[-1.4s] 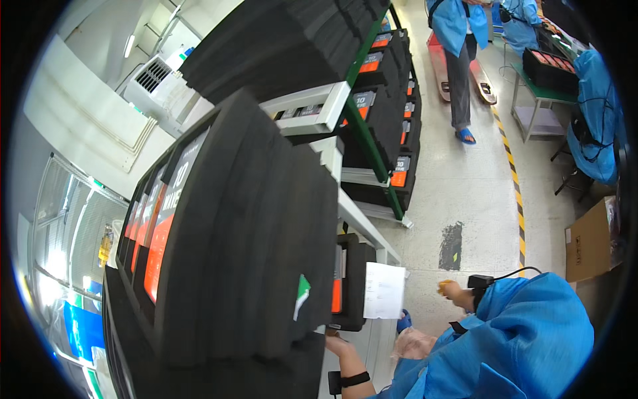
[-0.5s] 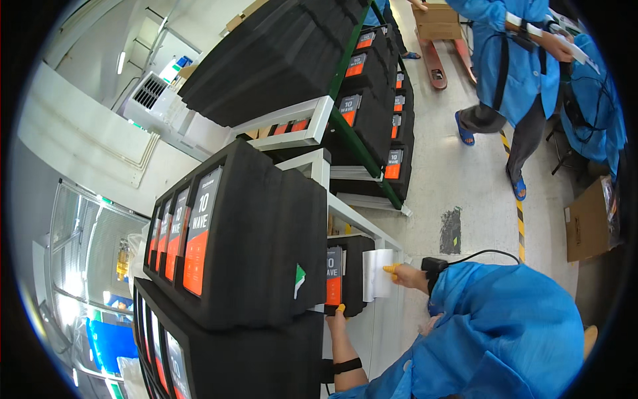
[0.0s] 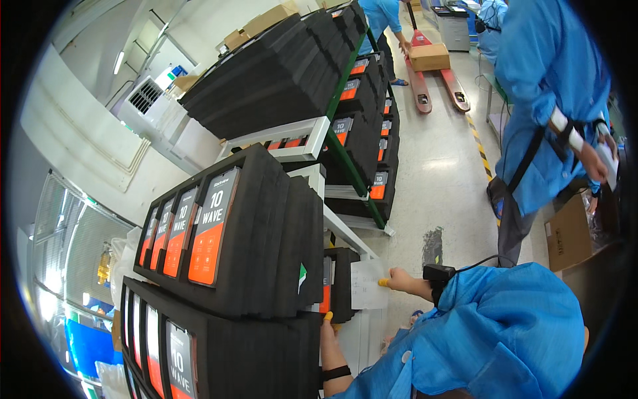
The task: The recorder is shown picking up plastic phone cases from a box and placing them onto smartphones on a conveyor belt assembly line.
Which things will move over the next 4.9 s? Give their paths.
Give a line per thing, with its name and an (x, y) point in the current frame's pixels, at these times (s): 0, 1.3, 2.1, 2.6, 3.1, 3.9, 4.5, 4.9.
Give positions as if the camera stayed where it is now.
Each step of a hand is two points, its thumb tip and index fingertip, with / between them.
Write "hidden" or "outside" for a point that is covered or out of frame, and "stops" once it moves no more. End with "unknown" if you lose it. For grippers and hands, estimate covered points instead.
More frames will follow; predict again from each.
left hand: (324, 314)/(328, 318) (327, 334)/(338, 347) (503, 260)/(508, 265) (602, 257)/(596, 285) unknown
right hand: (379, 283)/(385, 282) (440, 276)/(450, 278) (509, 280)/(503, 268) (584, 282)/(581, 279) unknown

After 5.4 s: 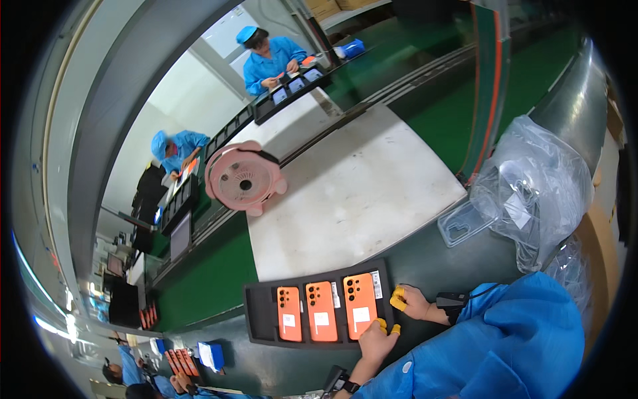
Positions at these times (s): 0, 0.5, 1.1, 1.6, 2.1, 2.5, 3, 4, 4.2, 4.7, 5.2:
black foam tray: (317, 309) (343, 326) (336, 322) stops
plastic bag of cases: (533, 190) (533, 190) (533, 190) (512, 195) (516, 185) (533, 171) stops
stack of clear phone cases: hidden hidden hidden hidden hidden (508, 220) (517, 213) (528, 214) (540, 204) (491, 227) (502, 235)
left hand: (397, 329)/(382, 328) (413, 318)/(398, 322) (458, 300)/(447, 297) (485, 259)/(476, 256) (484, 263)/(476, 257) (490, 266)/(482, 257) (484, 278)/(477, 271) (521, 238)/(535, 223) (544, 226)/(545, 206) (482, 210)/(478, 207) (479, 227)/(480, 220)
right hand: (392, 301)/(399, 300) (397, 306)/(396, 303) (563, 164)/(573, 154) (540, 160)/(536, 159) (565, 125)/(562, 121) (560, 189)/(572, 173) (521, 253)/(525, 228) (541, 246)/(549, 206) (560, 210)/(563, 181) (523, 189)/(517, 174) (504, 225)/(508, 211)

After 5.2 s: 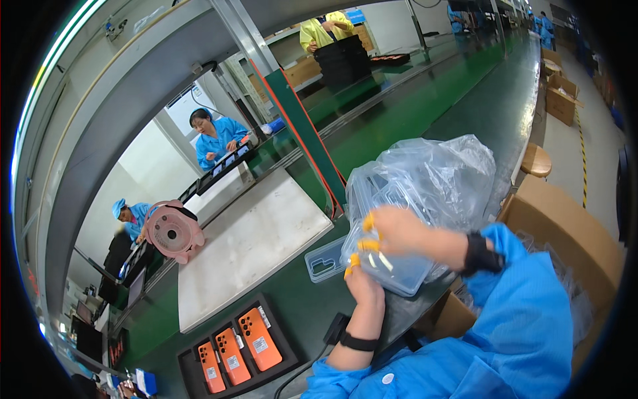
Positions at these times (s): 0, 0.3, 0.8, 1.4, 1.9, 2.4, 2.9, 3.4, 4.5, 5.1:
orange smartphone: (259, 339) (259, 339) (259, 339) (254, 343) (252, 338) (255, 342) (302, 312) (348, 326) (307, 342) (299, 344)
stack of clear phone cases: (387, 259) (378, 257) (378, 241) (367, 224) (373, 227) (379, 240) stops
clear phone case: hidden hidden hidden hidden (357, 234) (340, 328) (358, 318) (348, 328) (306, 344) (300, 345)
left hand: (354, 256)/(359, 249) (358, 253)/(355, 255) (305, 337)/(285, 334) (270, 355)/(254, 362) (276, 354)/(259, 359) (255, 355)/(251, 352) (305, 336)/(301, 325) (338, 358)/(310, 327) (305, 357)/(293, 357) (294, 357)/(281, 347)
right hand: (366, 244)/(369, 228) (380, 260)/(385, 251) (384, 264)/(386, 251) (383, 235)/(389, 226) (374, 246)/(386, 234) (363, 344)/(365, 333) (307, 303)/(308, 298) (356, 341)/(350, 332) (314, 351)/(306, 321) (308, 348)/(307, 329)

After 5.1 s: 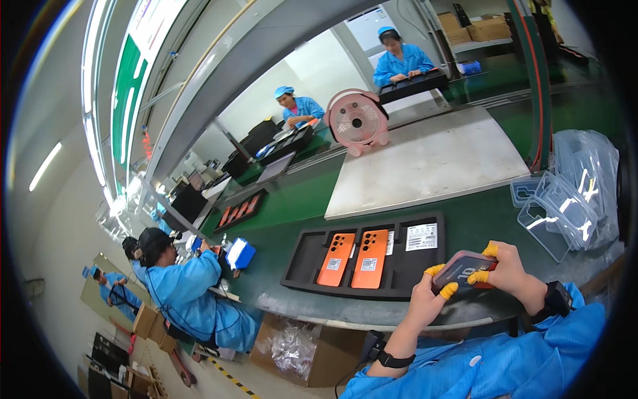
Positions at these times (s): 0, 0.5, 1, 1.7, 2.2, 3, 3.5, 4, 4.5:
orange smartphone: (467, 271) (459, 248) (379, 249) (415, 255) (432, 247) stops
clear phone case: (466, 273) (459, 249) (379, 249) (415, 254) (432, 247) stops
left hand: (453, 284)/(444, 269) (447, 289)/(443, 278) (365, 265)/(374, 268) (411, 275)/(389, 276) (397, 282)/(433, 258) (458, 312)/(465, 297) (467, 329)/(471, 319) (513, 344)/(510, 343) (493, 305)/(490, 298)
right hand: (471, 280)/(482, 260) (455, 256)/(453, 239) (475, 232)/(473, 234) (462, 246)/(460, 247) (449, 281)/(444, 266) (475, 315)/(458, 297) (471, 324)/(456, 319) (468, 325)/(453, 322) (501, 281)/(495, 267)

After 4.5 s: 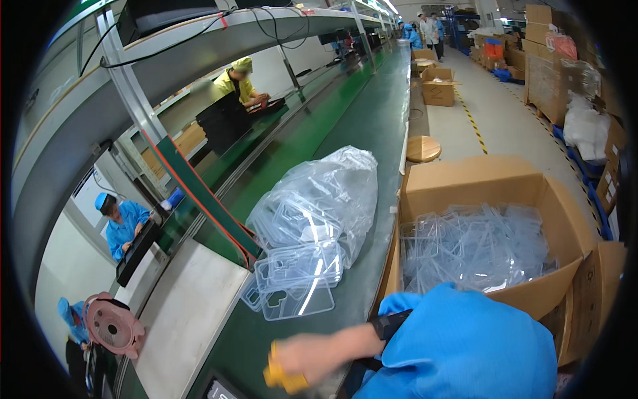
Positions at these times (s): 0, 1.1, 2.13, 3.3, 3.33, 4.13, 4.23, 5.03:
orange smartphone: outside outside outside outside outside (242, 389) (254, 374) (298, 379)
clear phone case: (298, 300) (298, 300) (297, 302) (304, 370) (303, 371) (301, 361) (301, 361) (298, 382)
cardboard box of clear cases: (483, 244) (472, 244) (413, 260) stops
left hand: (322, 384)/(317, 381) (299, 396)/(299, 395) outside outside outside outside (278, 397)/(271, 394) outside/(265, 389)
right hand: (296, 381)/(280, 378) (461, 320)/(462, 309) (325, 307)/(324, 290) (328, 374)/(328, 367) (327, 374)/(327, 367) (261, 389)/(249, 378) (265, 383)/(256, 376) (319, 368)/(279, 361)

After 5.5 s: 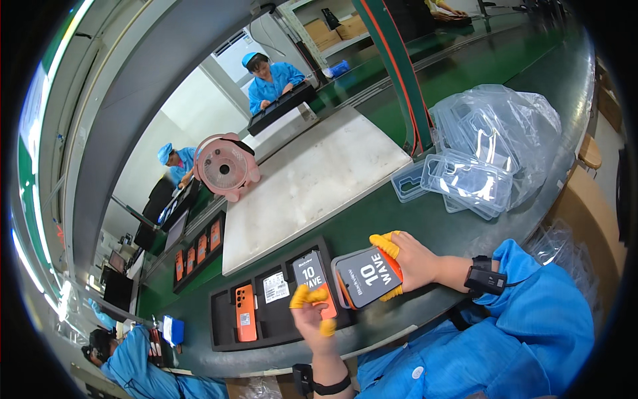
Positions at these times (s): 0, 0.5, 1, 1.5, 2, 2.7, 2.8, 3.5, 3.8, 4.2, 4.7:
orange smartphone: (371, 275) (373, 278) (377, 286) (376, 272) (380, 260) (393, 244) (402, 239) (277, 300) stops
clear phone case: (366, 278) (370, 280) (375, 286) (377, 272) (380, 260) (393, 244) (402, 239) (277, 300) stops
clear phone case: hidden hidden hidden hidden hidden hidden hidden (466, 179) (412, 261) (413, 269) (418, 270)
left hand: (337, 323)/(306, 285) (371, 298)/(349, 287) (357, 298)/(344, 291) (350, 282)/(343, 276) (349, 260)/(349, 256) (397, 279)/(387, 277) (396, 280)/(388, 277) (268, 313)/(254, 316) (245, 326)/(234, 329) (253, 323)/(240, 327) (232, 317)/(234, 314)
right hand: (385, 297)/(373, 239) (387, 299)/(380, 237) (382, 289)/(382, 262) (378, 277)/(384, 251) (378, 256)/(388, 242) (391, 242)/(391, 235) (398, 237)/(395, 233) (475, 173)/(474, 165) (430, 267)/(434, 260) (422, 286)/(431, 276) (421, 290)/(430, 280)

